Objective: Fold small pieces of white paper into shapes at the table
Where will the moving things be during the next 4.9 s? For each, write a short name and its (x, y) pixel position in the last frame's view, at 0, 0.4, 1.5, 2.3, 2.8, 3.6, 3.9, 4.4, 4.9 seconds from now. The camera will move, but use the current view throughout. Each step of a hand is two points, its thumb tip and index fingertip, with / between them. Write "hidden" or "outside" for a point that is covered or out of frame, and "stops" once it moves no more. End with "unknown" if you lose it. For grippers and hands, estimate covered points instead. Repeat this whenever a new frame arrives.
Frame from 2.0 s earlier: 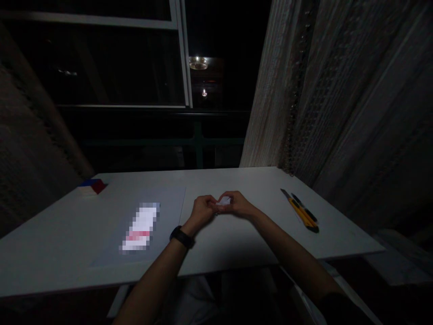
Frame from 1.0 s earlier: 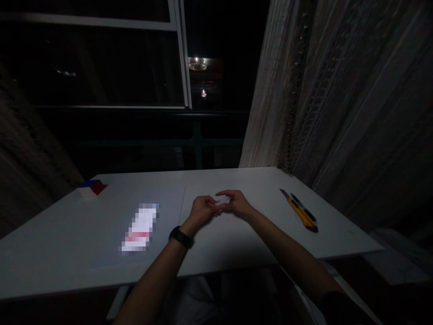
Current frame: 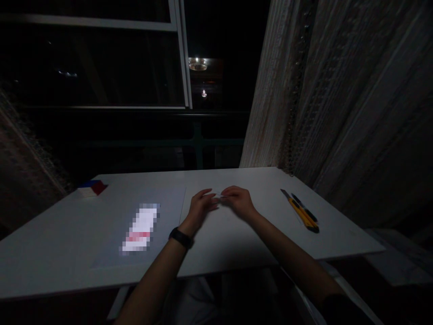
small folded white paper: (219, 197) (215, 198) (213, 200) (218, 202) (221, 204) (222, 209) (223, 210) (219, 206) (220, 207)
left hand: (215, 196)/(213, 190) (216, 197)/(211, 193) (218, 195)/(213, 196) (220, 200)/(217, 200) (221, 200)/(219, 201) (224, 204)/(220, 205) (225, 205)/(221, 207) (221, 202)/(218, 202) (223, 202)/(219, 203)
right hand: (222, 198)/(223, 198) (222, 201)/(216, 198) (219, 201)/(216, 200) (224, 200)/(220, 198) (222, 198)/(223, 199) (222, 204)/(221, 205) stops

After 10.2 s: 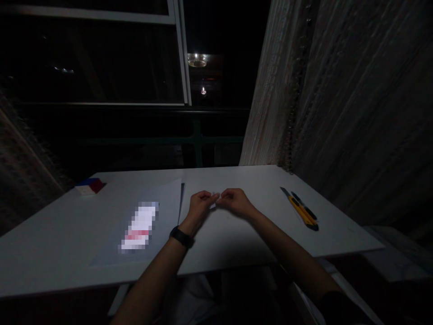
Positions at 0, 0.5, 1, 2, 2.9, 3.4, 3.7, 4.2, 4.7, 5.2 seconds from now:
small folded white paper: (214, 200) (216, 205) (218, 204) (219, 206) (220, 206) (220, 209) (223, 194) (221, 197) stops
left hand: (219, 196)/(214, 199) (220, 196)/(218, 198) (219, 196)/(218, 200) (219, 197)/(219, 202) (219, 198)/(218, 203) (220, 199)/(219, 205) (224, 200)/(220, 195) (225, 203)/(221, 198) (222, 200)/(221, 200) (222, 200)/(222, 199)

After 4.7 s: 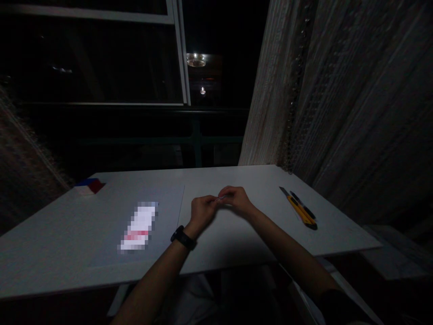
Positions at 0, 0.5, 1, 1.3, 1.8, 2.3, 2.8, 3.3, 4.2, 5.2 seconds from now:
left hand: (221, 200)/(221, 200) (221, 200)/(222, 199) (222, 201)/(221, 204) (226, 203)/(224, 208) (219, 194)/(218, 197) (216, 195)/(214, 192) (216, 192)/(212, 192) (218, 193)/(215, 203) (223, 198)/(219, 205) (221, 197)/(217, 207)

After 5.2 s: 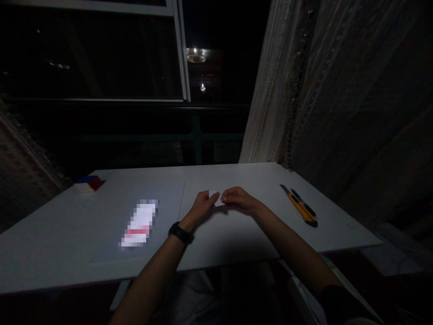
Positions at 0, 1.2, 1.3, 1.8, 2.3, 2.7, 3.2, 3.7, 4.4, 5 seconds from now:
left hand: (221, 194)/(217, 204) (221, 193)/(217, 202) (221, 193)/(216, 202) (216, 189)/(214, 197) (219, 192)/(216, 191) (222, 198)/(218, 196) (222, 199)/(217, 196) stops
right hand: (223, 201)/(222, 201) (224, 198)/(223, 201) (223, 198)/(223, 201) (226, 196)/(222, 196) (219, 197)/(222, 197) (220, 196)/(223, 198) (219, 198)/(224, 198) (219, 196)/(222, 195) (221, 197)/(216, 195) (223, 197)/(219, 199)

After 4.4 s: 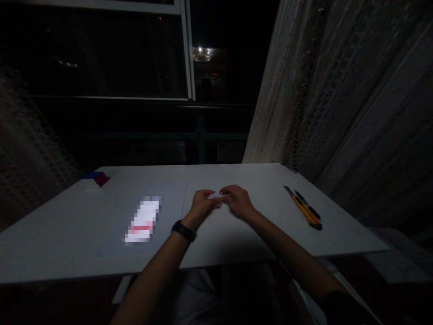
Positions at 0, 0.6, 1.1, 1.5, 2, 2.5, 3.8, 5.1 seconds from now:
left hand: (222, 200)/(218, 195) (223, 200)/(218, 196) (219, 201)/(218, 196) (219, 201)/(218, 196) (220, 202)/(219, 198) (224, 198)/(219, 199) (222, 191)/(219, 192) (225, 191)/(221, 198)
right hand: (224, 196)/(220, 194) (226, 196)/(222, 198) (222, 201)/(223, 203) (225, 198)/(222, 199) (226, 206)/(223, 205) (225, 207)/(225, 207) (224, 194)/(225, 201) (226, 194)/(226, 202)

